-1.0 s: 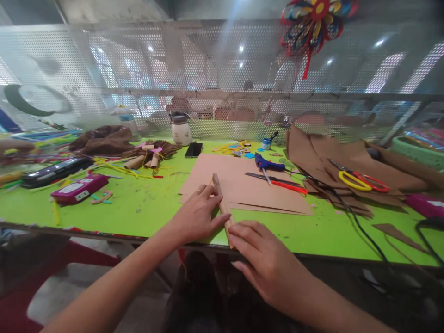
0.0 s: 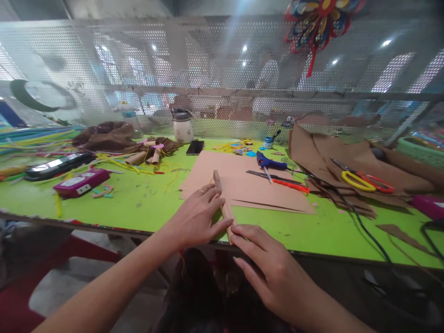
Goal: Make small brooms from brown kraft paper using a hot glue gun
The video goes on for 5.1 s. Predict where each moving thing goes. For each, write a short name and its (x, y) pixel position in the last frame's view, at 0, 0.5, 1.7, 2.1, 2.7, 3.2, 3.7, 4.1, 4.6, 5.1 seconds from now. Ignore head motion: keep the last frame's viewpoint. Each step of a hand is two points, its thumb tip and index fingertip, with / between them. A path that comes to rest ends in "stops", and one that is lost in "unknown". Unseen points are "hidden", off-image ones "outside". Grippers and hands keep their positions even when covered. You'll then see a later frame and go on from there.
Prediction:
blue hot glue gun: (266, 162) (266, 162) (266, 162) (264, 159) (282, 146) (254, 179) (251, 182) stops
left hand: (232, 221)/(227, 204) (231, 227)/(231, 208) (229, 227)/(228, 209) (229, 229)/(229, 209) stops
right hand: (242, 259)/(227, 237) (245, 259)/(228, 238) (274, 166)/(275, 171) (262, 168)/(264, 164) (282, 155)/(275, 164) (254, 181)/(256, 198) (250, 183)/(254, 200) (250, 185)/(260, 203) (249, 183)/(260, 201) (248, 184)/(257, 201)

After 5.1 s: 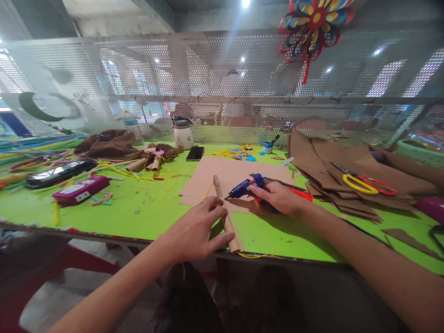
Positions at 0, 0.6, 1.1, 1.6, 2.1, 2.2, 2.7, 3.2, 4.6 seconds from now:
blue hot glue gun: (249, 187) (250, 187) (251, 188) (251, 188) (252, 190) (252, 191) (255, 191) (261, 198) (257, 192)
right hand: (248, 189)/(257, 207) (250, 188)/(259, 207) (250, 190)/(259, 207) (250, 191)/(259, 208) (253, 192)/(264, 211) (253, 193)/(267, 212) (255, 194)/(268, 211) (264, 202)/(281, 217) (257, 195)/(267, 212)

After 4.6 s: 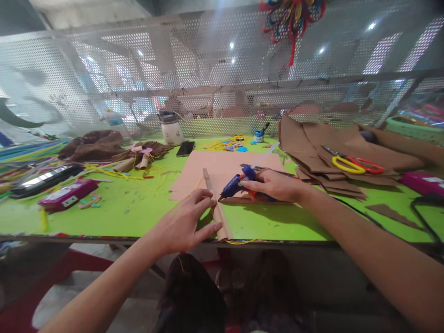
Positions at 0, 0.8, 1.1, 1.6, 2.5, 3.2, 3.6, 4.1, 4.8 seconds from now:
blue hot glue gun: (241, 182) (249, 193) (252, 196) (248, 191) (247, 189) (255, 202) (256, 202) (256, 202) (250, 194)
right hand: (241, 185)/(254, 201) (254, 198)/(262, 206) (258, 202)/(269, 211) (252, 197)/(263, 206) (250, 193)/(262, 205) (263, 210)/(280, 216) (263, 208)/(278, 214) (264, 207)/(277, 213) (256, 198)/(265, 208)

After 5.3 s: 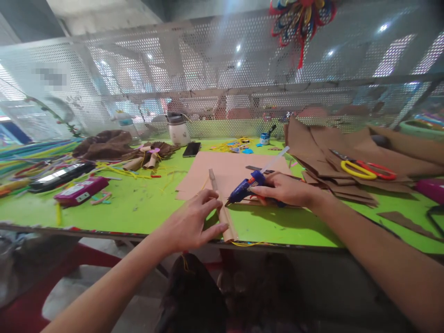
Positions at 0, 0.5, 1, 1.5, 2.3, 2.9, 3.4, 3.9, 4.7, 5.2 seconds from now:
blue hot glue gun: (248, 186) (252, 190) (247, 185) (247, 183) (251, 184) (250, 188) (254, 193) (246, 180) (246, 183) (243, 178)
right hand: (250, 191)/(267, 205) (255, 194)/(270, 208) (250, 189)/(262, 203) (249, 187)/(262, 201) (252, 190)/(267, 203) (254, 193)/(268, 207) (259, 196)/(267, 210) (246, 184)/(257, 197) (247, 185)/(262, 199) (242, 181)/(255, 194)

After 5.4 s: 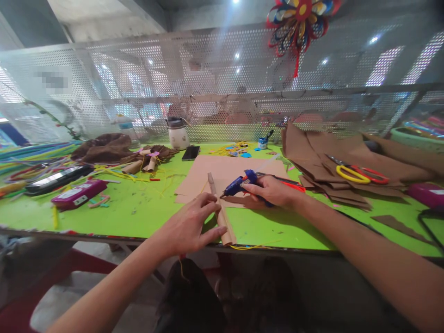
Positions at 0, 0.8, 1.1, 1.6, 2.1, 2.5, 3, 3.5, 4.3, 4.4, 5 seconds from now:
blue hot glue gun: (243, 182) (245, 186) (246, 187) (249, 188) (257, 175) (264, 167) stops
left hand: (225, 228)/(224, 213) (226, 229)/(224, 213) (225, 228)/(224, 212) (224, 229)/(224, 213) (226, 229)/(226, 214) (227, 229)/(223, 216) (223, 229)/(220, 218) (224, 232)/(221, 218) (214, 224)/(225, 213) (214, 224)/(225, 212) (221, 220)/(225, 218)
right hand: (242, 187)/(254, 199) (247, 188)/(256, 202) (248, 190)/(260, 204) (251, 193)/(263, 207) (256, 176)/(259, 188) (262, 165)/(264, 181) (267, 170)/(262, 164) (261, 162)/(262, 159) (221, 271)/(214, 243) (219, 271)/(212, 244) (223, 265)/(216, 241)

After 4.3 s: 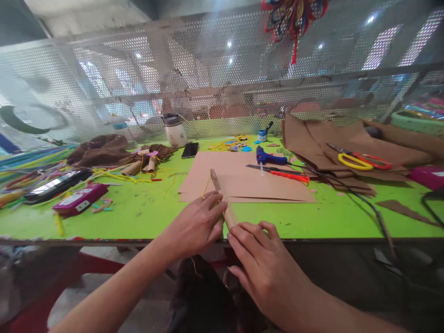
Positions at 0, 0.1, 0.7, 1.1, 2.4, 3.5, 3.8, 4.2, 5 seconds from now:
left hand: (221, 220)/(231, 208) (222, 220)/(231, 208) (228, 216)/(232, 213) (224, 222)/(232, 210) (228, 221)/(229, 207) (226, 211)/(228, 208) (221, 214)/(231, 205) (222, 216)/(233, 206) (213, 219)/(221, 201)
right hand: (233, 266)/(223, 240) (231, 266)/(222, 240) (235, 260)/(225, 237) (238, 257)/(230, 238) (247, 244)/(237, 234) (250, 218)/(247, 228) (251, 218)/(249, 229) (252, 223)/(237, 222) (239, 225)/(224, 218)

